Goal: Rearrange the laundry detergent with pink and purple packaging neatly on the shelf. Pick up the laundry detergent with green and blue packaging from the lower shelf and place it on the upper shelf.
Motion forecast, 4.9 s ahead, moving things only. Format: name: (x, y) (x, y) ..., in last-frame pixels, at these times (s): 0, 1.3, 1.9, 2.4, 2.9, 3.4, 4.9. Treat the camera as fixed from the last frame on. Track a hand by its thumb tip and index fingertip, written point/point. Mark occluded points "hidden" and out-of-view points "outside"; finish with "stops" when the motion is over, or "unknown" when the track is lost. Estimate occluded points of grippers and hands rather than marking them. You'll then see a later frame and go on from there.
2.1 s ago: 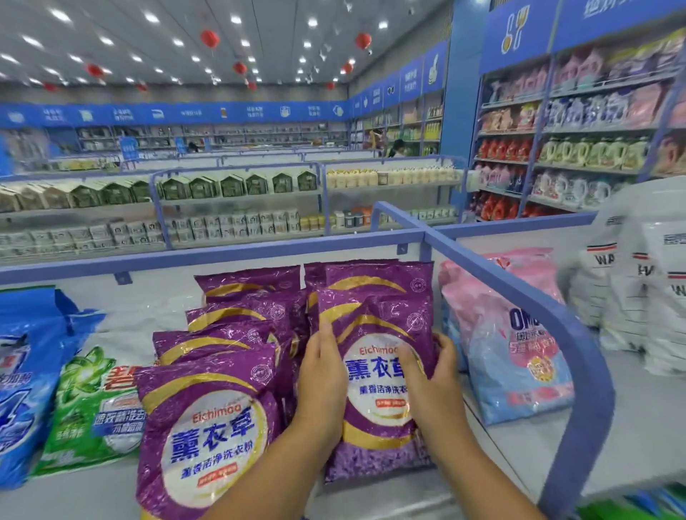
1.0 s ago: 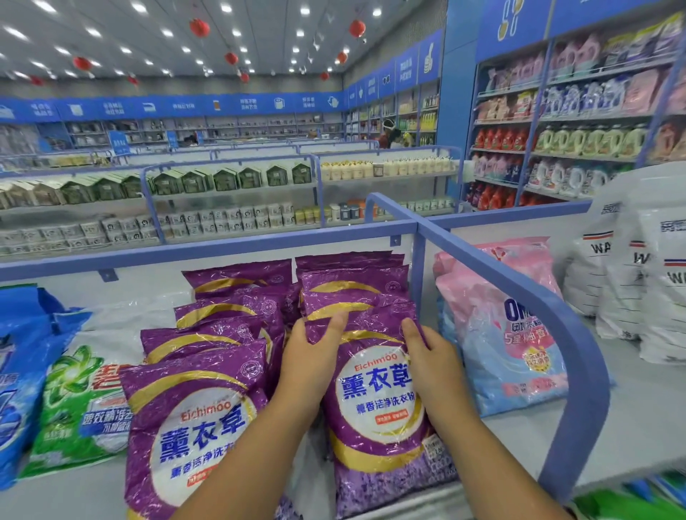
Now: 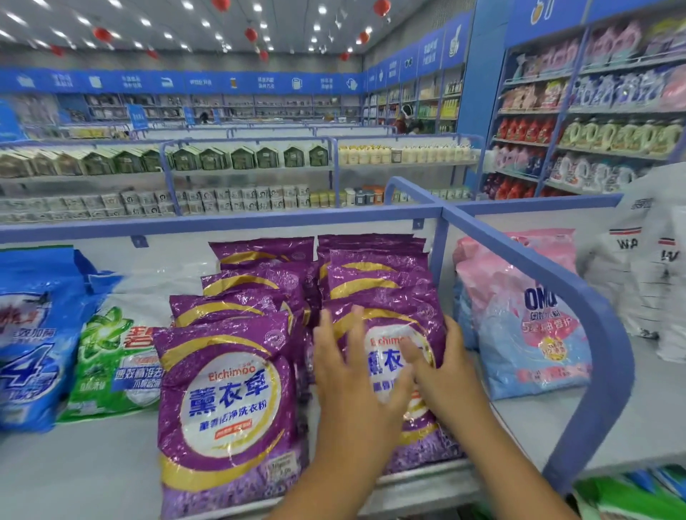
purple lavender detergent bag: (228, 407) (252, 387) (255, 391) (264, 381) stops
green and white Ariel detergent bag: hidden hidden hidden hidden (562, 461) (562, 461) (605, 475)
left hand: (408, 364)/(359, 307) (211, 316)/(212, 329) (239, 412)/(215, 341) (274, 513)/(257, 425) outside outside (611, 482)/(587, 492)
right hand: (407, 333)/(427, 315) (279, 321)/(304, 310) (288, 359)/(318, 339) outside/(344, 466) outside outside outside/(620, 485)

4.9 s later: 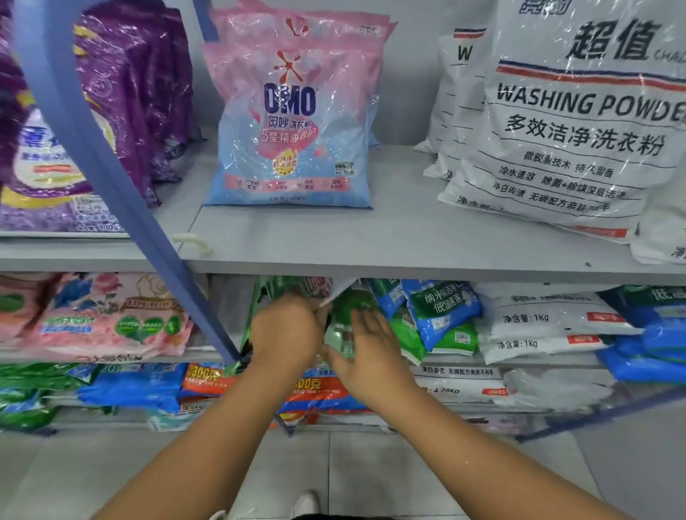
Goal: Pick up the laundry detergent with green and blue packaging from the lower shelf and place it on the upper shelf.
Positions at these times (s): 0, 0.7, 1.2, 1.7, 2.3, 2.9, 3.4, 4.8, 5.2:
green and white Ariel detergent bag: (316, 292) (413, 363) (449, 374) (429, 364) (427, 368) (404, 357) (359, 390) outside outside
green and white Ariel detergent bag: hidden (330, 287) (327, 286) (306, 301) (315, 319) (306, 347) (221, 455) outside outside
left hand: (326, 300)/(315, 308) (331, 325)/(318, 295) (323, 289)/(318, 281) (311, 336)/(294, 352) (326, 313)/(278, 294) (304, 333)/(293, 337) (203, 422)/(197, 417) outside outside
right hand: (324, 346)/(351, 309) (426, 361)/(430, 348) (467, 376)/(468, 364) (450, 364)/(449, 356) (446, 368)/(448, 363) (423, 344)/(423, 344) (385, 373)/(380, 363) outside outside

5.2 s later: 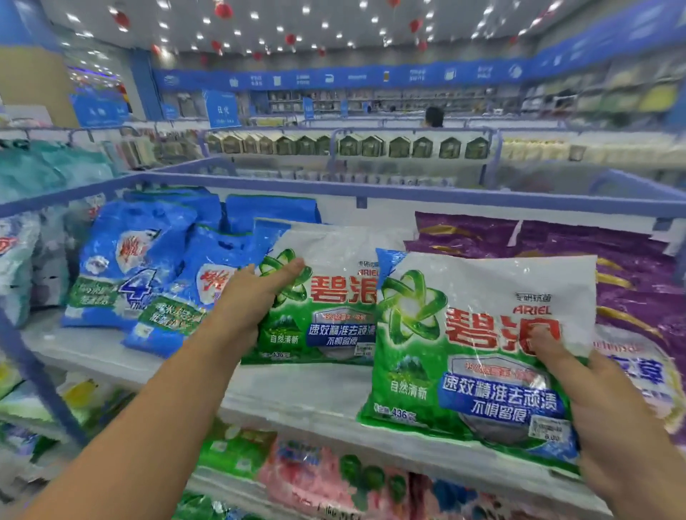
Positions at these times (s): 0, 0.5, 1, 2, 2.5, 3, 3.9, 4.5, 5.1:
green and white Ariel detergent bag: (482, 354) (347, 312) (318, 324) (342, 321) stops
green and white Ariel detergent bag: (319, 292) (293, 323) hidden hidden hidden hidden hidden hidden hidden
left hand: (311, 252)/(275, 263) (314, 256)/(316, 274) (310, 315)/(268, 245) (382, 406)/(386, 351) outside outside outside outside outside
right hand: (529, 328)/(509, 327) (372, 295)/(373, 299) (357, 309)/(390, 272) (393, 422)/(428, 375) outside outside outside outside outside

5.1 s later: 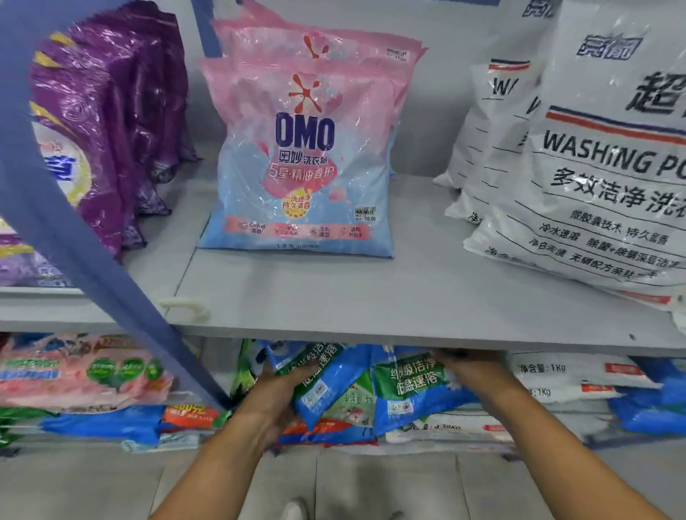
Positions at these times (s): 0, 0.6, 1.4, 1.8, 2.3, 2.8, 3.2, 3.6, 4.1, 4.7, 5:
blue Diao detergent bag: (322, 370) (311, 369) outside outside outside outside outside outside outside outside outside
blue Diao detergent bag: (418, 381) (422, 393) outside outside outside outside outside outside outside outside outside
left hand: (320, 368)/(308, 360) (301, 363)/(293, 354) outside unknown
right hand: (424, 350)/(433, 348) (425, 387)/(443, 367) outside outside unknown

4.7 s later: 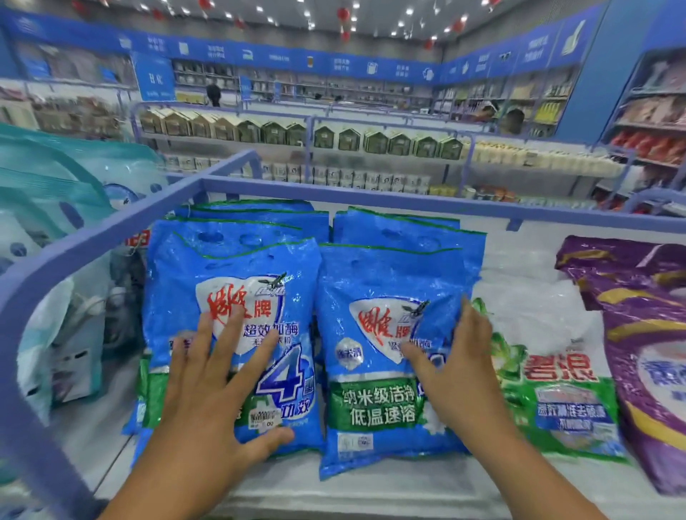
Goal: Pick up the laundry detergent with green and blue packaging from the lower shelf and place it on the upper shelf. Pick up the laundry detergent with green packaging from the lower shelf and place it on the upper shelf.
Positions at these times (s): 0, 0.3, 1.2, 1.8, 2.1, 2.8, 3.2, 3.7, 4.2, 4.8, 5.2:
blue Diao detergent bag: (234, 348) (237, 355) (260, 348) stops
blue Diao detergent bag: (391, 354) (394, 358) (419, 354) stops
left hand: (289, 433)/(276, 329) (293, 418)/(275, 327) (323, 454)/(314, 383) outside outside outside outside outside outside outside outside
right hand: (403, 342)/(456, 296) (369, 394)/(368, 330) (407, 473)/(422, 397) outside outside outside outside outside outside outside outside

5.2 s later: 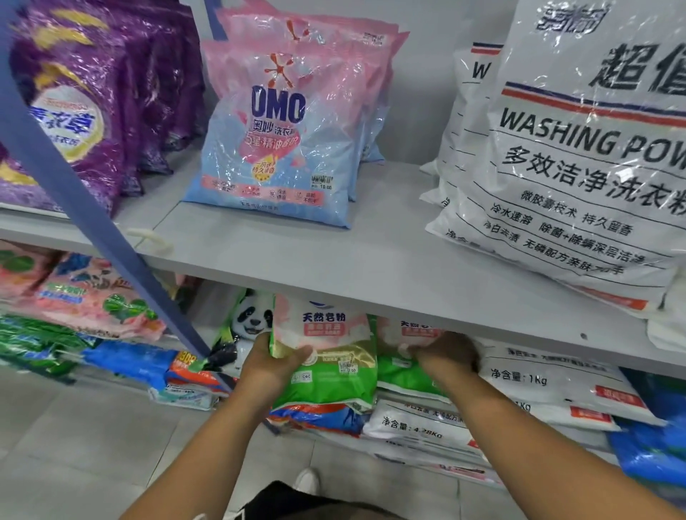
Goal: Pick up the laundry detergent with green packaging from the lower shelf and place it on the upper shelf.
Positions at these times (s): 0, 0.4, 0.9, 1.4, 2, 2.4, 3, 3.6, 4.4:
green and white Chaoneng soap powder bag: (324, 352) (315, 352) (304, 352) (292, 415) outside outside outside outside outside
green and white Chaoneng soap powder bag: (413, 354) (410, 362) (406, 379) (420, 405) (269, 474) outside outside outside outside
left hand: (312, 344)/(288, 330) (298, 327)/(275, 320) (301, 325)/(294, 321) (280, 421)/(281, 391) outside outside outside outside outside
right hand: (399, 344)/(430, 346) (398, 346)/(409, 343) (386, 358)/(391, 360) (417, 420)/(421, 404) outside/(254, 476) outside outside outside outside

